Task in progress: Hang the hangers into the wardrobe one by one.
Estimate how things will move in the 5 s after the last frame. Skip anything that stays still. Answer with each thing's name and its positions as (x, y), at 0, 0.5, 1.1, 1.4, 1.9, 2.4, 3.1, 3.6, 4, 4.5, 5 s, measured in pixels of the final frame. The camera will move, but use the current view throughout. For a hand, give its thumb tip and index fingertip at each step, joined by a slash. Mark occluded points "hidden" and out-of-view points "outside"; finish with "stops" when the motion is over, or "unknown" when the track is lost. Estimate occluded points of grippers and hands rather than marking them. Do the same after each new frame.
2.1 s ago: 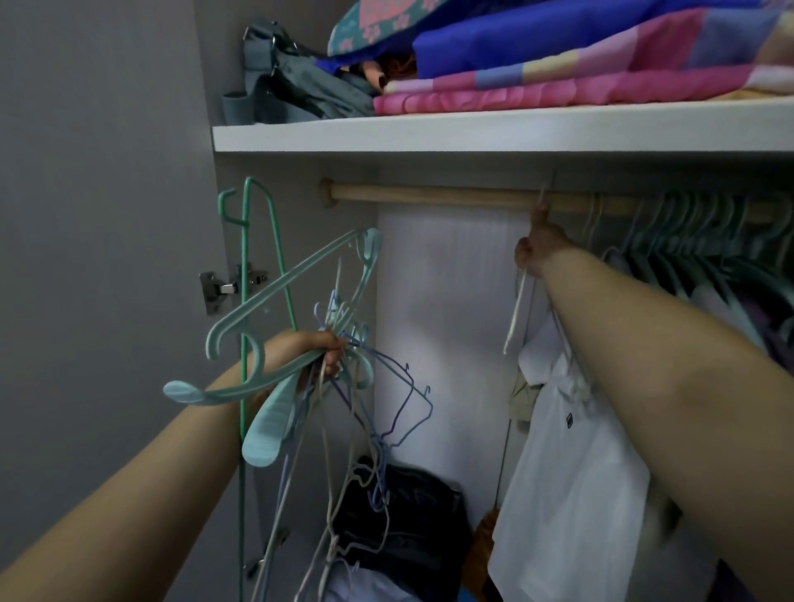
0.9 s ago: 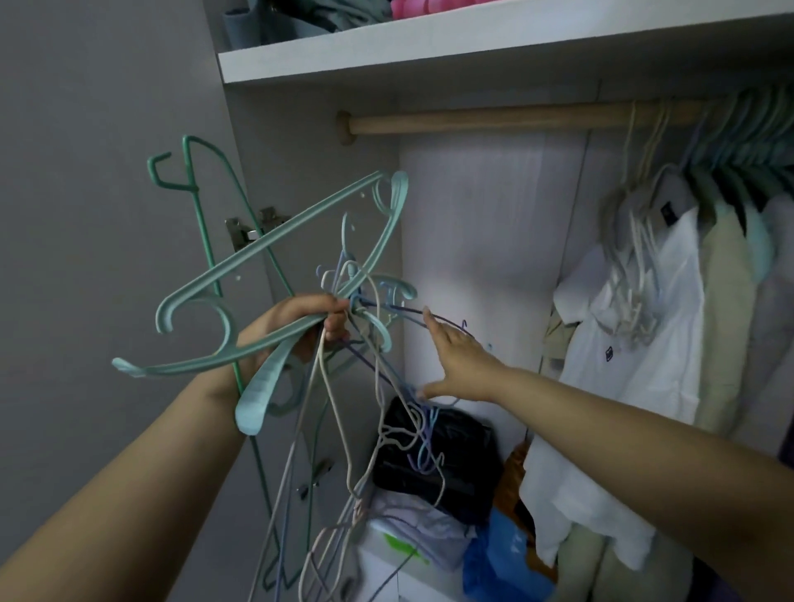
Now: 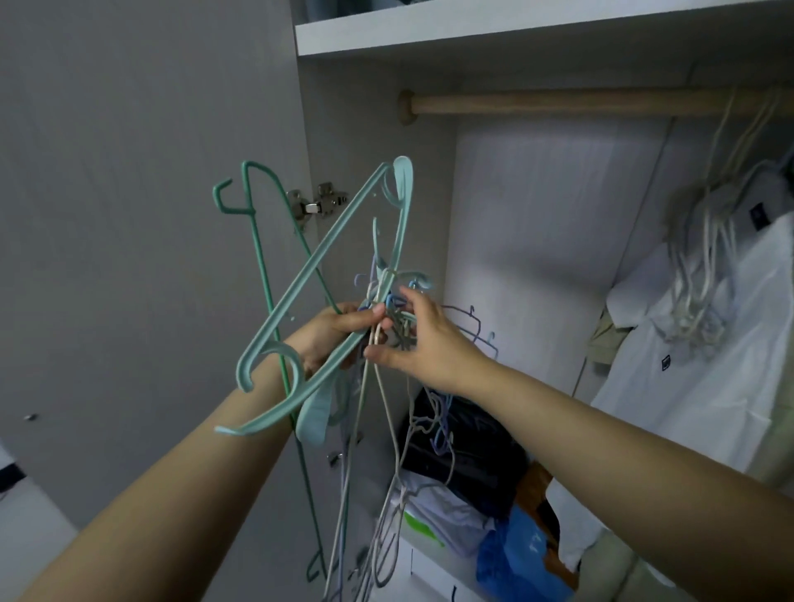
bunch of assorted hangers: (335, 341) (333, 354) (339, 376) (356, 374) (357, 359) (352, 341) (353, 347) (339, 350) (343, 343) (341, 344) (336, 351)
pink wire hanger: (385, 546) (422, 554) (490, 561) (503, 581) (431, 546) (420, 554) (443, 557) (465, 553) (476, 560) (474, 588) (456, 588)
blue wire hanger: (453, 360) (421, 378) (426, 402) (426, 405) (410, 391) (416, 369) (419, 369) (430, 370) (438, 362) (443, 368) (464, 361)
purple wire hanger: (444, 341) (426, 374) (404, 415) (407, 418) (405, 399) (403, 381) (402, 388) (407, 386) (414, 384) (421, 386) (441, 352)
cream wire hanger: (385, 434) (415, 417) (463, 434) (453, 445) (426, 438) (414, 429) (424, 430) (432, 425) (439, 418) (427, 430) (412, 442)
left hand: (390, 311)/(387, 331) (388, 328)/(396, 338) (388, 341)/(380, 359) (401, 346)/(404, 357) (393, 327)/(399, 329) (381, 305)/(392, 310) (382, 308)/(391, 320) (370, 309)/(376, 316) (373, 306)/(380, 313) (376, 310)/(382, 318) (386, 312)/(382, 331)
right hand: (363, 351)/(396, 284) (392, 358)/(393, 320) (435, 333)/(425, 341) (434, 334)/(422, 340) (433, 326)/(414, 318) (441, 519)/(425, 479) (439, 506)/(439, 488) (463, 499)/(455, 479) (480, 499)/(465, 469) (467, 489)/(453, 489) (448, 480)/(449, 477)

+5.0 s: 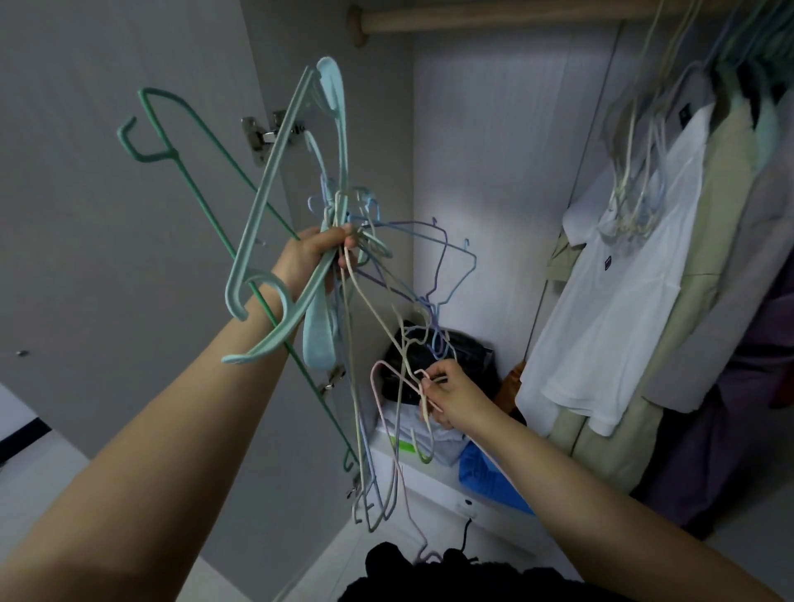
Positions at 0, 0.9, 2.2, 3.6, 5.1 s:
bunch of assorted hangers: (310, 267) (312, 258) (309, 314) (333, 272) (342, 339)
pink wire hanger: (434, 459) (458, 445) (477, 399) (618, 182) hidden
blue wire hanger: (428, 267) (441, 256) (372, 307) (413, 272) (438, 350)
purple wire hanger: (407, 261) (419, 250) (359, 307) (398, 269) (423, 344)
cream wire hanger: (387, 341) (387, 343) (339, 381) (383, 350) (449, 374)
left hand: (353, 228)/(351, 244) (364, 228)/(356, 238) (343, 280)/(342, 291) (368, 240)/(371, 250) (381, 321)/(380, 324)
right hand: (423, 379)/(424, 376) (427, 394)/(426, 405) (519, 306)/(511, 314) (581, 237)/(619, 199) (440, 277)/(437, 286)

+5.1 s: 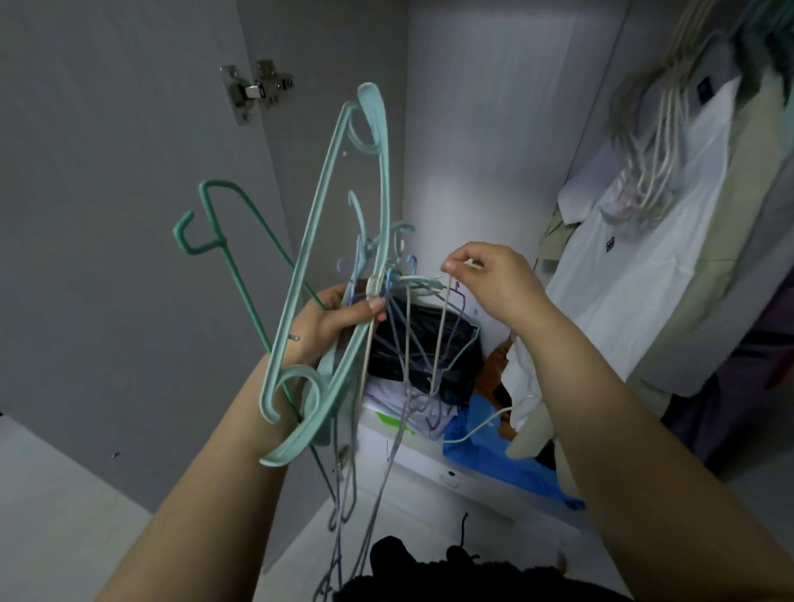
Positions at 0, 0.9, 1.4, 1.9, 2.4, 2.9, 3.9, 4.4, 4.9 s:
bunch of assorted hangers: (341, 323) (341, 327) (336, 347) (333, 360) (331, 346) (300, 330) (261, 301) (247, 328) (228, 332)
blue wire hanger: (444, 335) (418, 342) (429, 349) (443, 306) (389, 356) (422, 332) (420, 303) (444, 295) (432, 258)
purple wire hanger: (428, 329) (404, 349) (416, 320) (426, 295) (414, 314) (398, 339) (375, 317) (354, 336) (370, 322)
cream wire hanger: (453, 360) (449, 396) (410, 399) (421, 417) (375, 399) (343, 420) (317, 402) (293, 424) (300, 410)
left hand: (384, 304)/(382, 307) (380, 301)/(385, 293) (372, 300)/(377, 295) (353, 320)/(360, 317) (361, 308)/(370, 301) (348, 305)/(348, 311) (305, 263)/(304, 268) (309, 316)/(302, 316) (283, 300)/(282, 318)
right hand: (446, 257)/(442, 266) (391, 290)/(393, 296) (350, 322)/(355, 291) (330, 361)/(331, 287) (363, 337)/(354, 306) (404, 324)/(420, 294) (404, 352)/(428, 281) (428, 274)/(453, 284) (414, 237)/(453, 241)

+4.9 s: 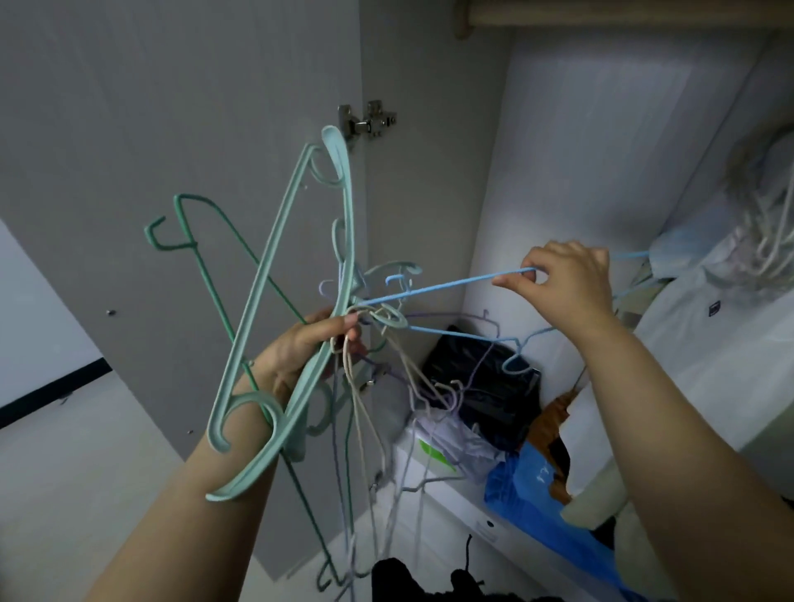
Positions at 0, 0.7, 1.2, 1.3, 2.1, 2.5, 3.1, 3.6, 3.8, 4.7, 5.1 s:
bunch of assorted hangers: (310, 341) (336, 346) (354, 356) (349, 354) (381, 380) (383, 366) (360, 348) (376, 346) (359, 346) (369, 323) (403, 323)
blue wire hanger: (509, 298) (511, 292) (478, 303) (474, 300) (444, 346) (453, 367) (470, 384) (474, 363) (467, 351) (474, 364) (471, 356)
purple wire hanger: (440, 354) (476, 360) (455, 358) (462, 359) (437, 386) (426, 398) (407, 398) (439, 403) (430, 386) (428, 360) (438, 354)
cream wire hanger: (362, 428) (399, 432) (402, 442) (405, 440) (415, 421) (452, 414) (507, 429) (508, 409) (505, 397) (502, 392) (494, 409)
left hand: (363, 320)/(357, 336) (385, 321)/(398, 326) (403, 334)/(411, 332) (403, 320)/(406, 325) (417, 352)/(421, 338) (421, 351)/(425, 344) (409, 320)/(404, 326) (423, 336)/(434, 330) (405, 325)/(400, 326) (404, 289)/(405, 295) (452, 295)/(449, 301)
right hand: (494, 275)/(532, 284) (519, 253)/(540, 280) (506, 267)/(514, 295) (493, 258)/(494, 282) (422, 316)/(432, 318) (430, 361)/(423, 343) (483, 365)/(474, 366) (482, 348)/(466, 353) (478, 331)/(456, 331) (493, 369)/(465, 347) (488, 334)/(474, 310)

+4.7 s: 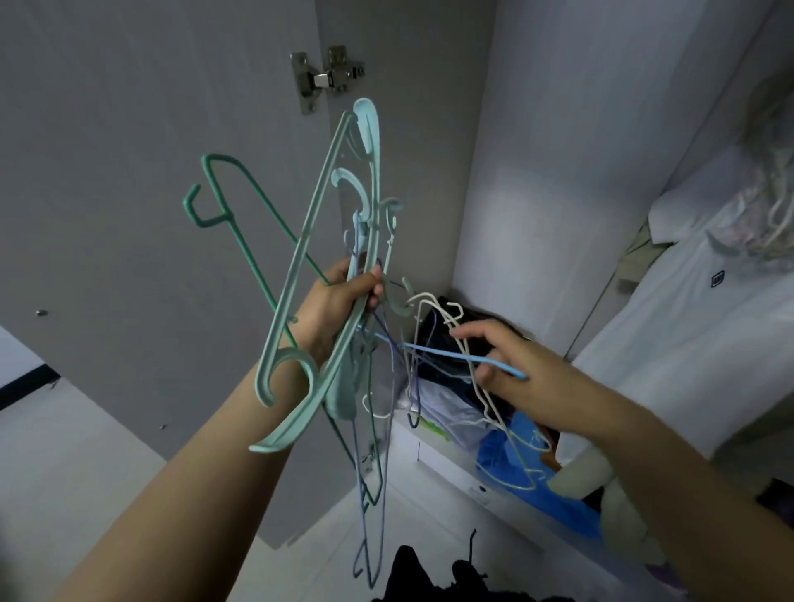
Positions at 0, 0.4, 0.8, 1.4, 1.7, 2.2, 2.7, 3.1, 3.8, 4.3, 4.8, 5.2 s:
bunch of assorted hangers: (341, 310) (377, 310) (357, 301) (341, 308) (379, 324) (443, 335) (450, 342) (364, 323) (377, 257) (372, 233) (329, 285) (265, 347)
blue wire hanger: (453, 360) (456, 345) (451, 338) (471, 322) (494, 334) (488, 279) (498, 353) (538, 348) (733, 43) outside outside outside
purple wire hanger: (407, 348) (419, 343) (439, 322) (419, 391) (435, 355) (442, 351) (450, 347) (457, 344) (445, 263) (494, 246) (486, 310) (457, 323)
cream wire hanger: (484, 391) (477, 401) (499, 404) (528, 429) (487, 415) (457, 401) (424, 385) (396, 371) (406, 313) (422, 316) (388, 373) (339, 447)
left hand: (378, 270)/(379, 278) (430, 277)/(428, 283) (413, 262)/(414, 263) (404, 289)/(403, 296) (417, 298)/(421, 283) (460, 343)/(453, 301) (477, 349)/(467, 308) (413, 297)/(408, 292) (415, 222)/(419, 219) (414, 184)/(423, 179) (372, 244)/(397, 238) (317, 308)/(351, 294)
right hand: (471, 369)/(445, 338) (470, 319)/(456, 292) (457, 324)/(464, 324) (511, 282)/(513, 308) (540, 270)/(533, 242) (461, 258)/(456, 262) (506, 226)/(492, 251) (605, 204)/(584, 235) (737, 145)/(696, 153) (780, 157)/(741, 157) (507, 354)/(517, 282) (479, 365)/(487, 264)

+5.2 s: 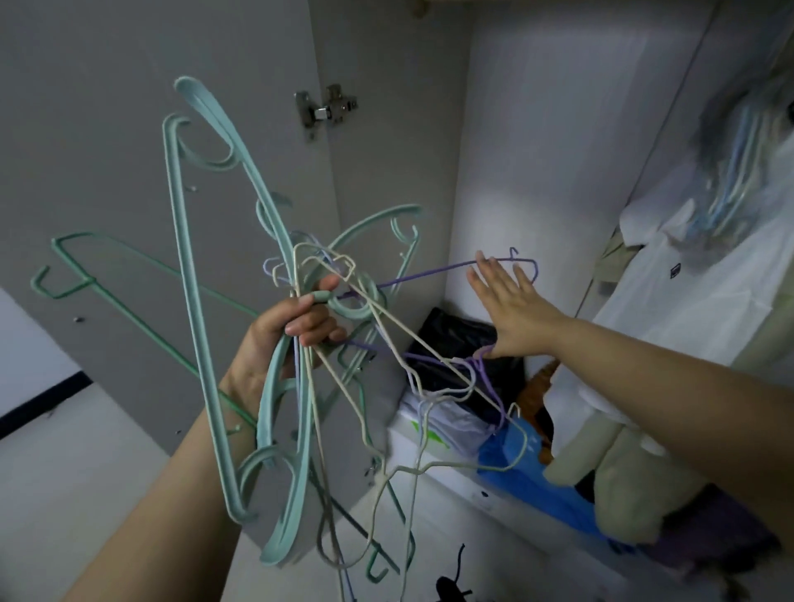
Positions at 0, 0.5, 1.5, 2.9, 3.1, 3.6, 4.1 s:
bunch of assorted hangers: (279, 341) (248, 410) (243, 418) (401, 209) (402, 214) (417, 245) (403, 259)
purple wire hanger: (447, 310) (434, 360) (543, 315) (655, 111) (653, 126) (689, 139) (689, 139)
cream wire hanger: (347, 428) (317, 487) (293, 492) (452, 286) (462, 298) (485, 329) (509, 329)
left hand: (324, 306)/(353, 293) (281, 374)/(307, 365) (277, 372)/(300, 377) (438, 184)/(444, 181) (430, 185)/(442, 184) (446, 211)/(459, 211) (440, 234)/(440, 230)
right hand: (470, 357)/(471, 265) (472, 395)/(449, 304) (576, 348)/(535, 264) (666, 50)/(618, 115) (648, 83)/(636, 121) (450, 256)/(453, 250) (481, 247)/(469, 258)

